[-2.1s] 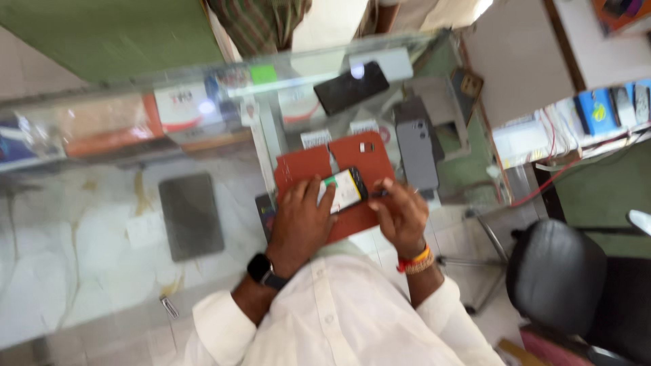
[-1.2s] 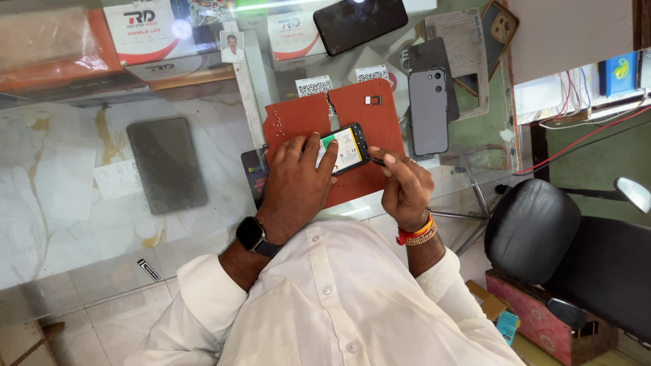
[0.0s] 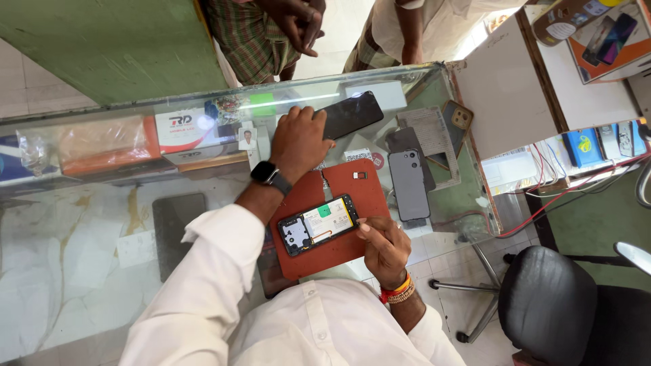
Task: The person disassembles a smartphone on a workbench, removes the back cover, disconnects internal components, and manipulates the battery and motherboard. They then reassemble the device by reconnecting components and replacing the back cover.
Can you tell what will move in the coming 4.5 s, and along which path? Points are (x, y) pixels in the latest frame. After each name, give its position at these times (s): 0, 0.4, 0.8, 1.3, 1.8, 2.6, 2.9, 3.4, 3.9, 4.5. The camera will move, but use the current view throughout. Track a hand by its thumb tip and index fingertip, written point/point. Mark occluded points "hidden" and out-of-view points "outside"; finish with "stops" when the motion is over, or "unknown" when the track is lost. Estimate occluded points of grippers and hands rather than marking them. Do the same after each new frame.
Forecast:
small dark precision screwdriver: (363, 225) (360, 226) (364, 228) (365, 226) (368, 223) (372, 219) (368, 220) (367, 223) (372, 221) (379, 219)
glossy dark blue smartphone: (348, 116) (352, 111) (316, 132) (313, 133) stops
left hand: (336, 143)/(324, 113) (340, 124)/(335, 107) (292, 136)/(300, 130) (292, 141)/(292, 133) (299, 179)/(298, 178) (251, 234)/(244, 219) (265, 237)/(261, 234) outside outside (345, 278)/(334, 270)
right hand: (370, 226)/(364, 222) (371, 232)/(362, 228) (359, 232)/(366, 227) (362, 228)/(368, 224) (373, 225)/(376, 213) (379, 218)/(376, 209) (372, 220)/(374, 213) (364, 224)/(371, 214) (373, 221)/(377, 208) (376, 222)/(389, 202)

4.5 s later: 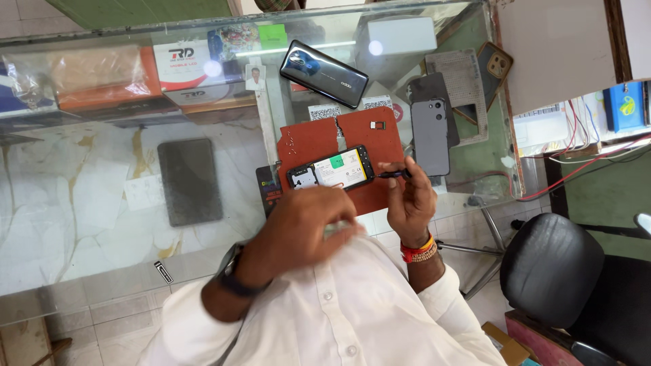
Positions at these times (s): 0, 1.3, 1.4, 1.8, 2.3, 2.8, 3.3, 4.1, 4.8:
small dark precision screwdriver: (395, 174) (408, 165) (405, 164) (394, 165) (386, 167) (383, 165) stops
left hand: (356, 232)/(344, 223) (364, 174)/(367, 171) (342, 157)/(346, 149) (306, 141)/(313, 133) (318, 160)/(318, 156) (306, 194)/(301, 171) (304, 205)/(294, 176) (276, 181)/(275, 164) (281, 183)/(279, 164)
right hand: (391, 178)/(407, 156) (404, 169)/(431, 151) (400, 169)/(425, 150) (387, 166)/(408, 145) (379, 167)/(393, 150) (381, 163)/(389, 150) (380, 164)/(388, 151) (380, 160)/(388, 145) (381, 165)/(389, 146)

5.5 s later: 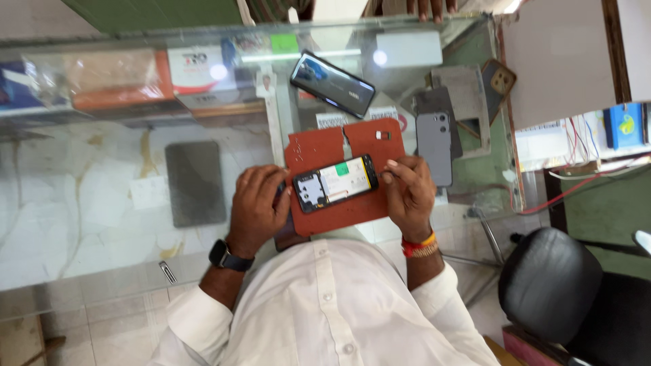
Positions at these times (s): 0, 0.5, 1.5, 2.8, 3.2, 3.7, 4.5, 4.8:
small dark precision screwdriver: (389, 172) (388, 170) (388, 171) (393, 170) (387, 173) (389, 171) (415, 178) (421, 181)
glossy dark blue smartphone: (333, 84) (333, 84) (333, 84) (333, 84) (333, 84) (337, 86) (337, 88) (320, 90)
left hand: (287, 189)/(285, 172) (289, 189)/(288, 175) (319, 198)/(316, 194) (322, 155)/(324, 153) (337, 173)/(335, 162) (323, 89)/(331, 55) (328, 89)/(327, 75) (310, 107)/(311, 103)
right hand: (386, 170)/(391, 160) (382, 176)/(393, 155) (382, 175)/(397, 156) (388, 171)/(406, 153) (380, 172)/(394, 156) (388, 172)/(399, 152) (411, 180)/(437, 161) (416, 184)/(444, 166)

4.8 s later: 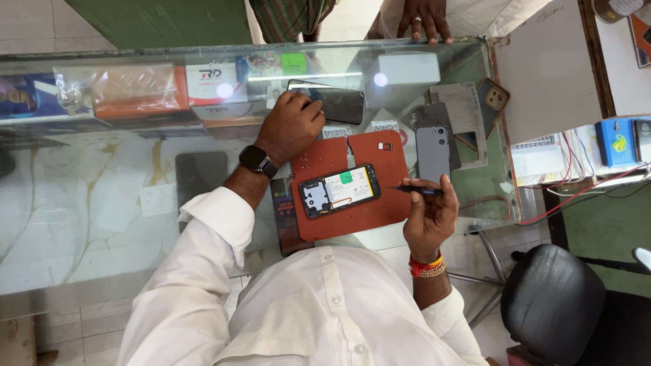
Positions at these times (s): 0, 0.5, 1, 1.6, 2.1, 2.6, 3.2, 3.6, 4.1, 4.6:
small dark precision screwdriver: (421, 189) (421, 189) (409, 182) (397, 182) (387, 178) stops
left hand: (316, 119)/(317, 116) (293, 172)/(289, 167) (289, 207)/(284, 194) (289, 206)/(284, 195) (291, 205)/(286, 193) (333, 223)/(330, 203) (355, 229)/(361, 198) stops
right hand: (416, 192)/(443, 174) (412, 191)/(444, 174) (405, 185)/(431, 166) (391, 183)/(410, 164) (387, 180)/(392, 164) (384, 180)/(389, 169) (388, 177)/(386, 166) (387, 176)/(385, 164) (387, 178)/(389, 163) (389, 180)/(389, 161)

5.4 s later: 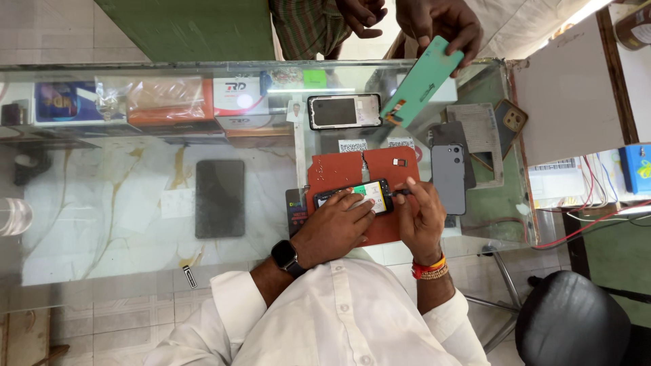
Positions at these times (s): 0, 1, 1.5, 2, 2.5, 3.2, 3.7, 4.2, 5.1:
small dark precision screwdriver: (403, 191) (402, 195) (398, 194) (396, 192) (399, 194) (400, 194) (400, 193) (420, 191) (410, 190)
left hand: (364, 241)/(372, 212) (364, 239)/(370, 215) (357, 227)/(369, 212) (358, 227)/(369, 213) (358, 227)/(369, 213) (357, 227)/(370, 211) (359, 225)/(370, 212) (373, 208)/(371, 198) (339, 184)/(342, 176)
right hand: (402, 194)/(409, 177) (401, 199)/(410, 179) (395, 195)/(403, 180) (395, 198)/(401, 179) (396, 198)/(404, 176) (399, 198)/(406, 177) (392, 194)/(409, 174) (413, 196)/(440, 175) (404, 191)/(422, 173)

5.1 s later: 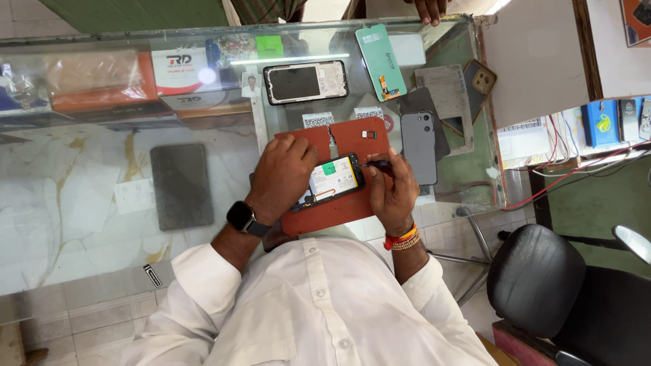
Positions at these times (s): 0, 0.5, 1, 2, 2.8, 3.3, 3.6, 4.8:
small dark precision screwdriver: (380, 164) (367, 161) (365, 165) (371, 164) (362, 158) (365, 160) (368, 162) (370, 165)
left hand: (307, 162)/(310, 153) (305, 212)/(301, 180) (307, 211)/(298, 173) (298, 166)/(320, 138) (280, 180)/(280, 170) (250, 211)/(247, 204) (259, 214)/(256, 208) (264, 217)/(258, 212)
right hand: (375, 164)/(391, 145) (369, 166)/(370, 151) (374, 168)/(366, 154) (378, 163)/(371, 149) (369, 160)/(370, 143) (369, 164)/(365, 146) (370, 161)/(370, 148) (376, 167)/(374, 154)

